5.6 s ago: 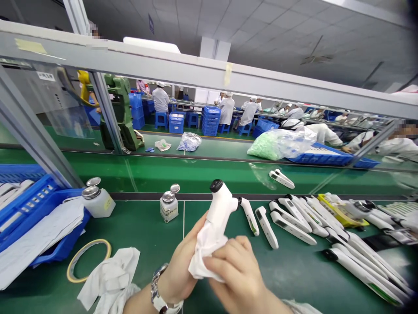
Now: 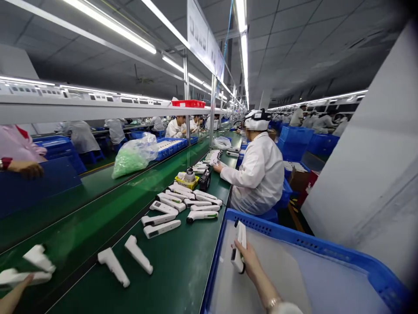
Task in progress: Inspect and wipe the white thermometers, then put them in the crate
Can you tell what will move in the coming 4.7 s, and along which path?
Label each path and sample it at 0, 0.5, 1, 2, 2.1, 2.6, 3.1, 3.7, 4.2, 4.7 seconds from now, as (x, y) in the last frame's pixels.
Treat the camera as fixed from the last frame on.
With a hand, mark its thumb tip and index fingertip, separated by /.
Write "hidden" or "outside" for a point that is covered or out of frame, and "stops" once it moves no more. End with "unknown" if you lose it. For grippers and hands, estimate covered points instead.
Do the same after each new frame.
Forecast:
white infrared thermometer: (39, 258) (2, 270) outside hidden hidden hidden hidden hidden hidden hidden
white infrared thermometer: hidden outside (43, 294) hidden hidden hidden hidden hidden hidden hidden

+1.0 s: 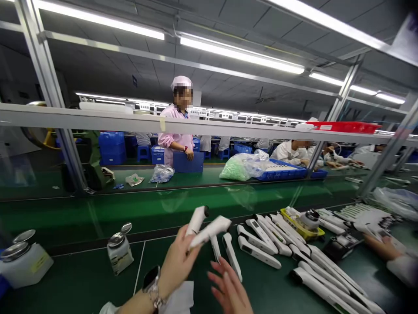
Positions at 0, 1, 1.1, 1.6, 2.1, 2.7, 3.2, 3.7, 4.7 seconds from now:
white infrared thermometer: (195, 224) (138, 304) (135, 298) (131, 294) (128, 291) (126, 303) (123, 307) (133, 293) (134, 306)
white infrared thermometer: (210, 231) (153, 290) (154, 288) (144, 291) (141, 294) (136, 305) (135, 308) (136, 301) (130, 305)
left hand: (199, 246)/(202, 241) outside (146, 313)/outside outside/(160, 303) outside/(160, 302) (131, 306)/(158, 310) (131, 307)/(157, 313) outside/(159, 294) outside/(165, 278)
right hand: (230, 271)/(225, 262) (170, 307)/(181, 277) (168, 310)/(185, 276) outside/(178, 284) outside/(176, 279) (171, 284)/(152, 287) (170, 287)/(152, 286) (160, 303)/(165, 279) outside/(156, 291)

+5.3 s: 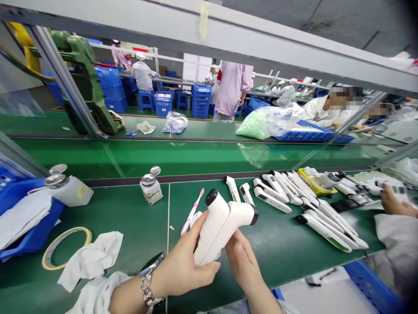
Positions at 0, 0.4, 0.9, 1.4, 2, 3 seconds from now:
white infrared thermometer: (210, 229) (208, 228) (205, 226) (203, 221) (207, 226) (215, 232)
white infrared thermometer: (230, 227) (239, 233) (228, 232) (229, 234) (235, 232) (273, 225)
left hand: (215, 266)/(208, 211) (212, 235)/(212, 219) (206, 222)/(215, 211) (196, 214)/(204, 202) (210, 237)/(207, 213) (217, 249)/(213, 222)
right hand: (231, 241)/(217, 221) (236, 231)/(231, 226) (236, 223)/(221, 210) (236, 231)/(224, 214) (229, 240)/(238, 215) (248, 235)/(271, 205)

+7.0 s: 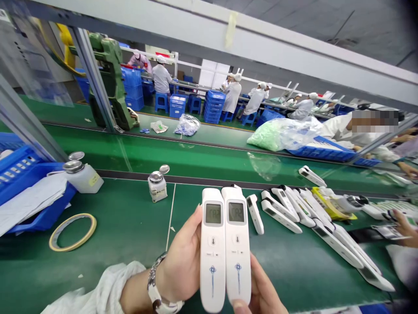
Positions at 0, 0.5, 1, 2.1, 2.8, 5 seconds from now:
white wiping cloth: hidden hidden (246, 225) (233, 304) (245, 279) hidden
white infrared thermometer: (213, 249) (209, 249) (199, 240) (199, 234) (205, 232) (148, 199)
white infrared thermometer: (238, 249) (234, 249) (220, 236) (222, 235) (227, 233) (170, 196)
left hand: (204, 204)/(240, 215) (200, 204)/(236, 213) (190, 198)/(222, 200) (193, 196)/(224, 201) (202, 200)/(224, 200) (158, 182)/(168, 166)

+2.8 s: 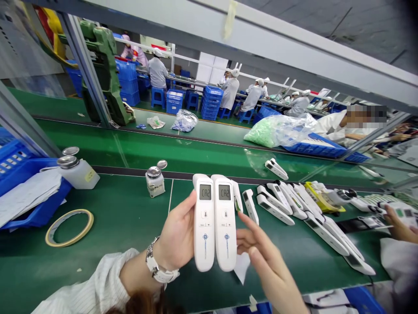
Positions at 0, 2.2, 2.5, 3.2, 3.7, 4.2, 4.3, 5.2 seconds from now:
white wiping cloth: (242, 266) hidden hidden (199, 190) (196, 196) (198, 203) (192, 207) (195, 218)
white infrared thermometer: (204, 222) (148, 191) (138, 182) (144, 178) (152, 180) (155, 181) (156, 182) (162, 186)
white infrared thermometer: (225, 223) (169, 188) (160, 175) (164, 171) (170, 173) (173, 175) (174, 175) (180, 181)
left hand: (201, 192)/(222, 192) (158, 174)/(167, 160) (149, 165)/(149, 158) (160, 165)/(153, 158) (166, 166)/(161, 159) (167, 168)/(162, 160) (168, 167)/(163, 160) (175, 170)/(171, 165)

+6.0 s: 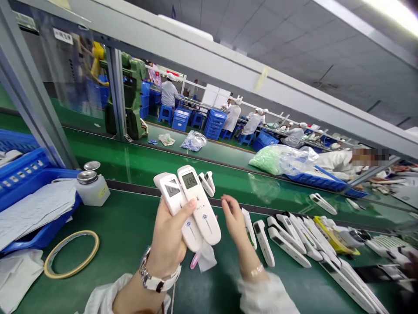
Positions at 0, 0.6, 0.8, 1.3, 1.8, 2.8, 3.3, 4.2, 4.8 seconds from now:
white wiping cloth: (206, 256) (206, 256) (206, 256) (204, 268) (201, 256) hidden hidden hidden (238, 270)
white infrared thermometer: (180, 212) (166, 207) (180, 210) (186, 219) (178, 214) (219, 238) (231, 246) (240, 251) (246, 261)
white infrared thermometer: (199, 205) (187, 201) (199, 206) (204, 213) (199, 207) (233, 240) (243, 246) (260, 254) (257, 253)
pair of white infrared thermometers: (207, 183) (218, 205) (234, 231) (244, 240) stops
left hand: (196, 198)/(184, 183) (180, 191)/(169, 177) (193, 194)/(186, 183) (197, 200)/(194, 188) (192, 197)/(182, 185) (219, 221)/(222, 205) (232, 227)/(235, 212) (237, 231)/(237, 209) (254, 247)/(248, 221)
right hand: (223, 201)/(220, 198) (222, 213)/(221, 209) (236, 246)/(237, 237) (214, 261)/(208, 260) (205, 252)/(201, 246) (230, 264)/(240, 236) (248, 272)/(252, 240) (259, 256)/(258, 233) (262, 259)/(261, 235)

